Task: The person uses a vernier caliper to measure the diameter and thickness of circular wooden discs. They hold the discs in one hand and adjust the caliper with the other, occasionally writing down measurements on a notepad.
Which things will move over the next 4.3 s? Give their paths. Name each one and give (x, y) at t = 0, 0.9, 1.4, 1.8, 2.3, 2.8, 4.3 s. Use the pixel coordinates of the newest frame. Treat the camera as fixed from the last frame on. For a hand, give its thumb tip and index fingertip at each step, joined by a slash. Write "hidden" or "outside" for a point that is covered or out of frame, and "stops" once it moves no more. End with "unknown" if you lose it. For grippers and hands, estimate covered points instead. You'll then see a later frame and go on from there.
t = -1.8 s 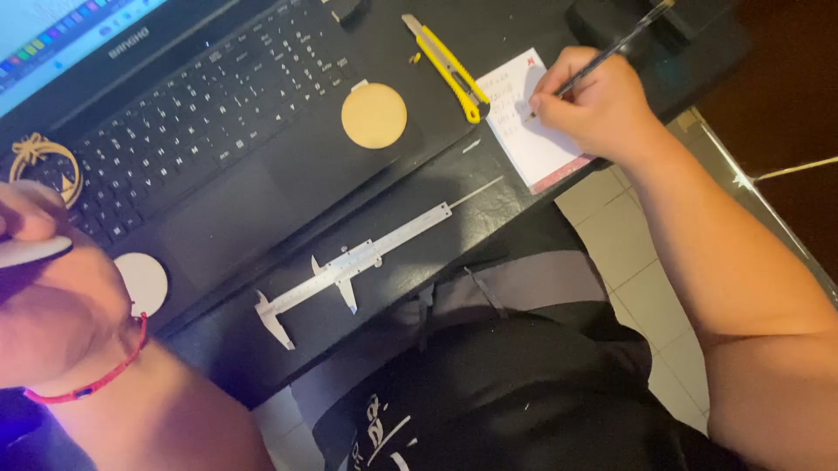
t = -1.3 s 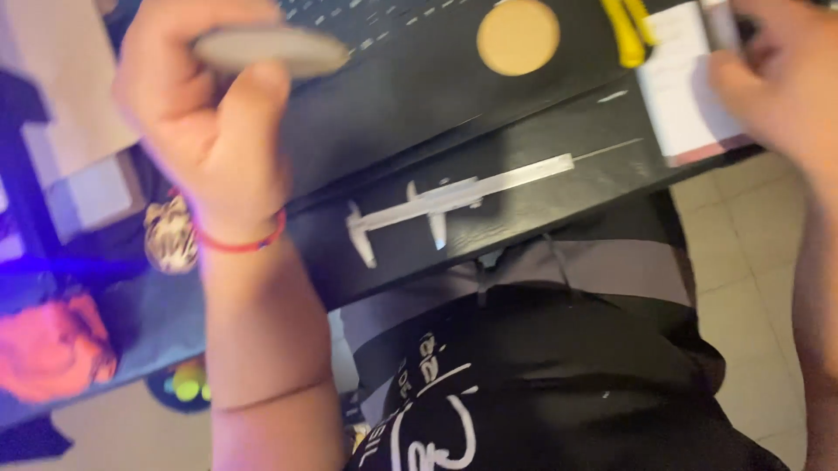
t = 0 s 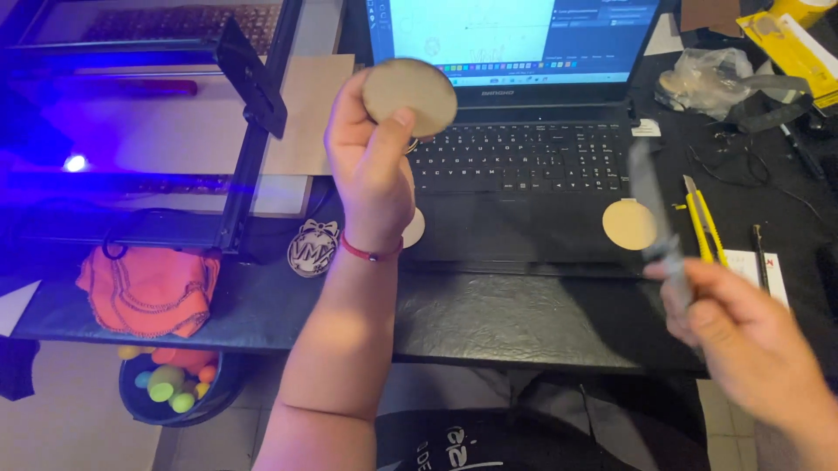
metal vernier caliper: (668, 255) (561, 207) (553, 136) (587, 121) (598, 136) (610, 150) (560, 165)
pale round wooden disc: (410, 98) (501, 178) (483, 114) (533, 140) (552, 151) (562, 149) (560, 153)
left hand: (404, 112)/(391, 76) (500, 168)/(511, 175) (468, 137)/(475, 110) (512, 152)/(523, 131) (528, 171)/(542, 137) (547, 200)/(551, 138) (577, 177)/(544, 148)
right hand: (692, 310)/(653, 273) (584, 226)/(532, 211) (568, 195)/(541, 152) (589, 173)/(580, 135) (594, 170)/(609, 174) (593, 168)/(643, 203) (552, 180)/(632, 212)

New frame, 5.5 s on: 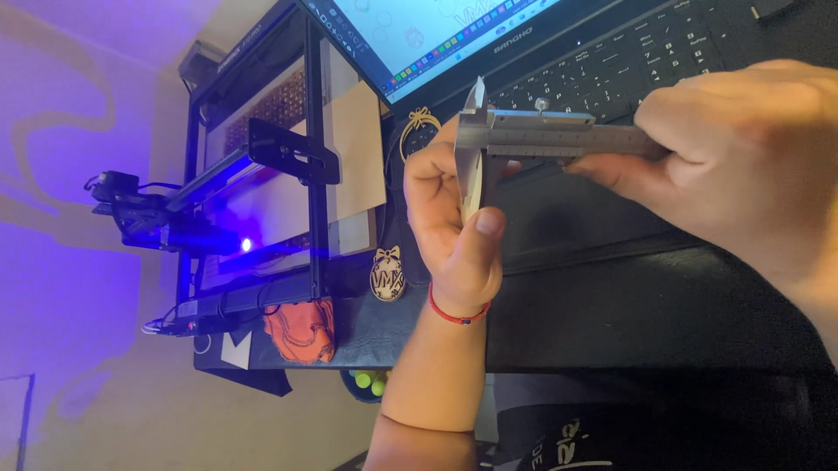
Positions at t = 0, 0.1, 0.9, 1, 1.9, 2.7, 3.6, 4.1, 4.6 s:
metal vernier caliper: (570, 137) (573, 138) (578, 135) (582, 133) (597, 131) (599, 126) (591, 122) (588, 122) (584, 128)
left hand: (490, 213)/(471, 170) (492, 213)/(472, 173) (519, 226)/(452, 142) (522, 233)/(448, 140) (512, 226)/(454, 135) (522, 233)/(467, 187) (507, 209)/(483, 144) (493, 201)/(483, 141) (471, 193)/(487, 159)
right hand: (562, 155)/(709, 164) (558, 156)/(711, 162) (576, 145)/(608, 113) (591, 145)/(599, 111) (582, 149)/(605, 122) (579, 147)/(613, 121) (572, 145)/(643, 134) (569, 143)/(636, 135) (567, 152)/(640, 140)

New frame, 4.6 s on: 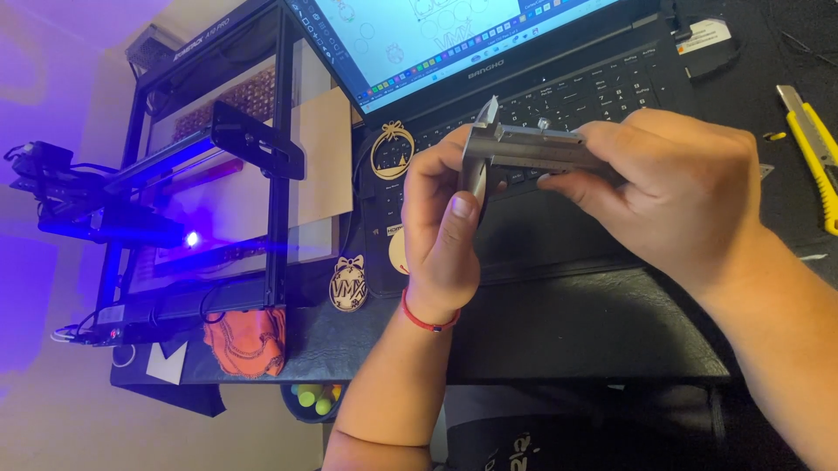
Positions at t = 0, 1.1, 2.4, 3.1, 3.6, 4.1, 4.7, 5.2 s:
left hand: (460, 197)/(475, 168) (480, 205)/(478, 145) (496, 209)/(480, 136) (497, 206)/(469, 140) stops

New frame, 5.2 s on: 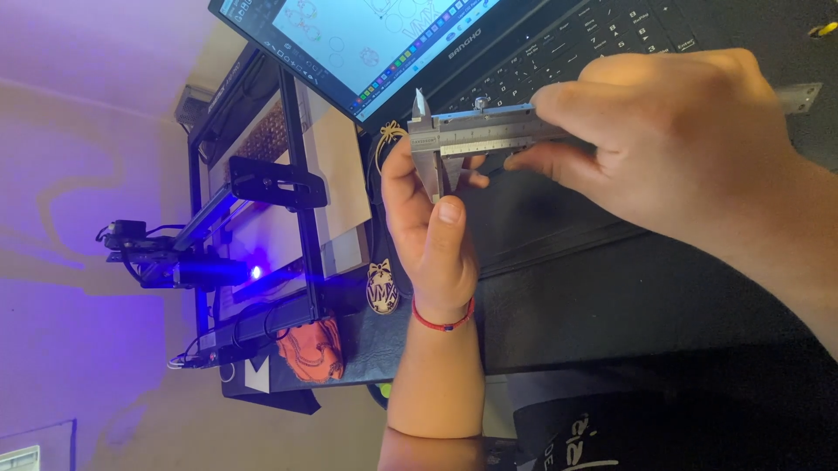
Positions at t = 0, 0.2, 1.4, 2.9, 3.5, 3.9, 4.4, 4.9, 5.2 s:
right hand: (516, 154)/(585, 123) (516, 152)/(587, 126) (514, 153)/(588, 126) (517, 153)/(588, 126) (515, 156)/(591, 130) (517, 152)/(597, 130) stops

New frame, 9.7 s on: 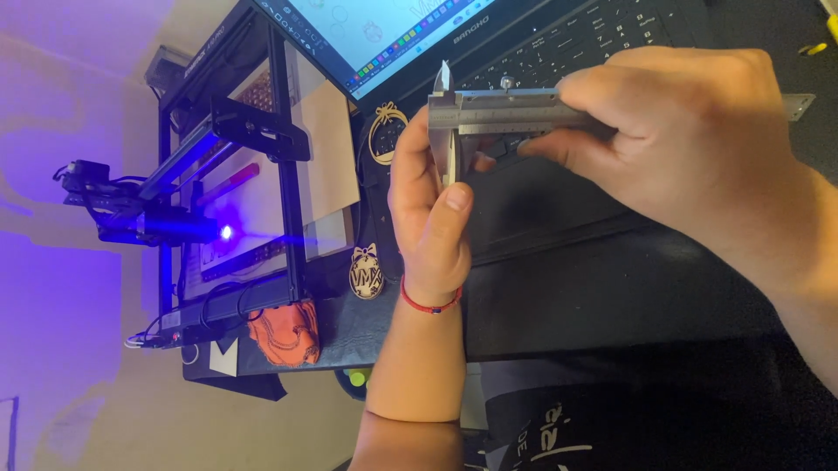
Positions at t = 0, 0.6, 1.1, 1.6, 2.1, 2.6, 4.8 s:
pale round wooden disc: (452, 158) (452, 154) (459, 151) (465, 155) (465, 156) (469, 156) (573, 245)
left hand: (459, 188)/(444, 110) (462, 187)/(430, 103) (470, 194)/(457, 99) (474, 196)/(462, 106) (475, 198)/(464, 106) (482, 199)/(468, 109) (601, 303)/(604, 200)
right hand: (518, 132)/(599, 120) (517, 133)/(629, 129) (533, 125)/(641, 126) (527, 130)/(639, 127) (530, 135)/(643, 129) (536, 137)/(646, 131) outside

